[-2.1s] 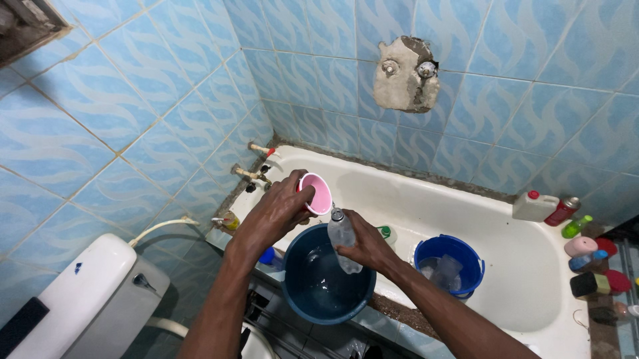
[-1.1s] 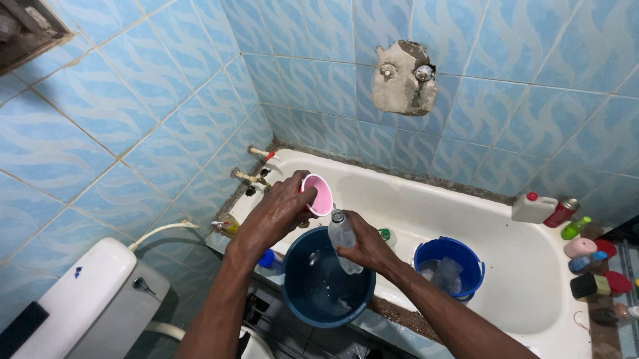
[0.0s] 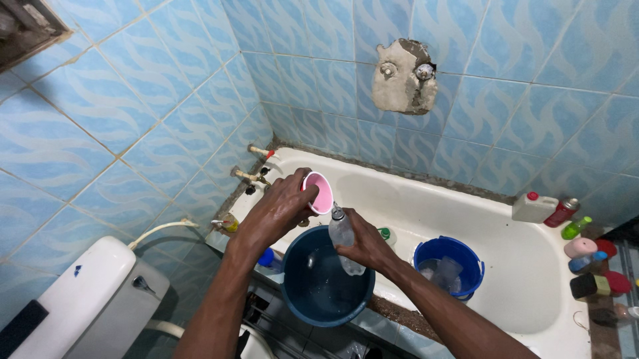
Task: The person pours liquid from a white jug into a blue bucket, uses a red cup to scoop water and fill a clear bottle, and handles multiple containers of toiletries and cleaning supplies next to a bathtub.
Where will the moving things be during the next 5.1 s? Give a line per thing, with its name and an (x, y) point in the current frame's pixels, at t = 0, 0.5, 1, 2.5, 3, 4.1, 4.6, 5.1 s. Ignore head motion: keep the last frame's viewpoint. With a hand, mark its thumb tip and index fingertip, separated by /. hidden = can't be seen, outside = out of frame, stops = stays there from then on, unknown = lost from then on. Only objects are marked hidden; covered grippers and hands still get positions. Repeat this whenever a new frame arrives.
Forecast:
left hand: (310, 217)/(311, 200) (312, 216)/(314, 198) (314, 215)/(315, 199) (312, 210)/(315, 191) (311, 205)/(315, 182) (309, 202)/(317, 175) (312, 200)/(321, 176) (307, 194)/(331, 170)

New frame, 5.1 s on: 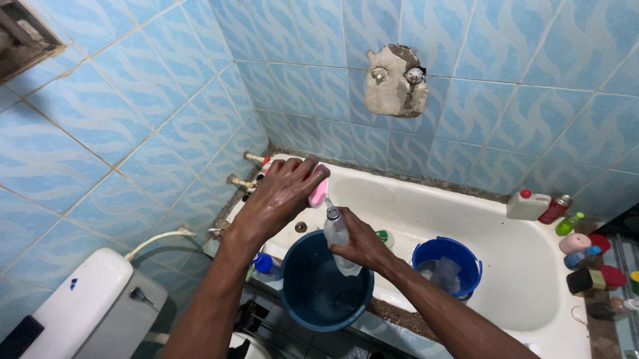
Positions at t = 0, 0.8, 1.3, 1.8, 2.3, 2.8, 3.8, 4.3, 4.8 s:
red plastic cup: (315, 186) (319, 202) (317, 266) (329, 292) (325, 281) (319, 243) (327, 214) (325, 209) (324, 208)
clear plastic bottle: (339, 240) (347, 243) (367, 241) (371, 243) (366, 244) (360, 249) (356, 252) stops
left hand: (301, 197)/(324, 172) (318, 223)/(312, 170) (326, 276)/(312, 256) (340, 304)/(332, 278) (336, 292)/(323, 274) (334, 257)/(315, 228) (331, 238)/(327, 193) (328, 234)/(325, 188) (329, 235)/(325, 187)
right hand: (331, 249)/(335, 211) (339, 250)/(341, 213) (358, 250)/(365, 222) (361, 253)/(370, 224) (358, 252)/(367, 222) (354, 257)/(357, 225) (348, 261)/(348, 224) stops

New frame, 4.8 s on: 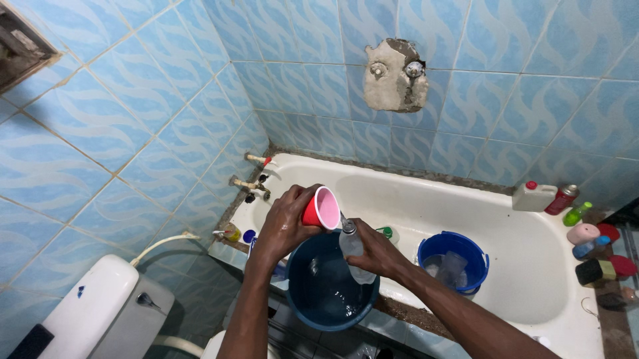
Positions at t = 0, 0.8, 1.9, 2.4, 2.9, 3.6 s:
red plastic cup: (321, 208) (315, 202) (311, 199) (313, 202) (323, 212) (332, 280)
clear plastic bottle: (354, 251) (351, 251) (347, 249) (348, 249) (348, 250) (378, 271)
left hand: (326, 236)/(320, 188) (321, 230)/(314, 179) (315, 230)/(314, 174) (316, 227)/(320, 179) (319, 232)/(333, 192) (346, 291)/(324, 271)
right hand: (348, 261)/(346, 226) (344, 260)/(342, 224) (341, 258)/(340, 222) (342, 258)/(340, 222) (343, 261)/(340, 225) (371, 281)/(373, 247)

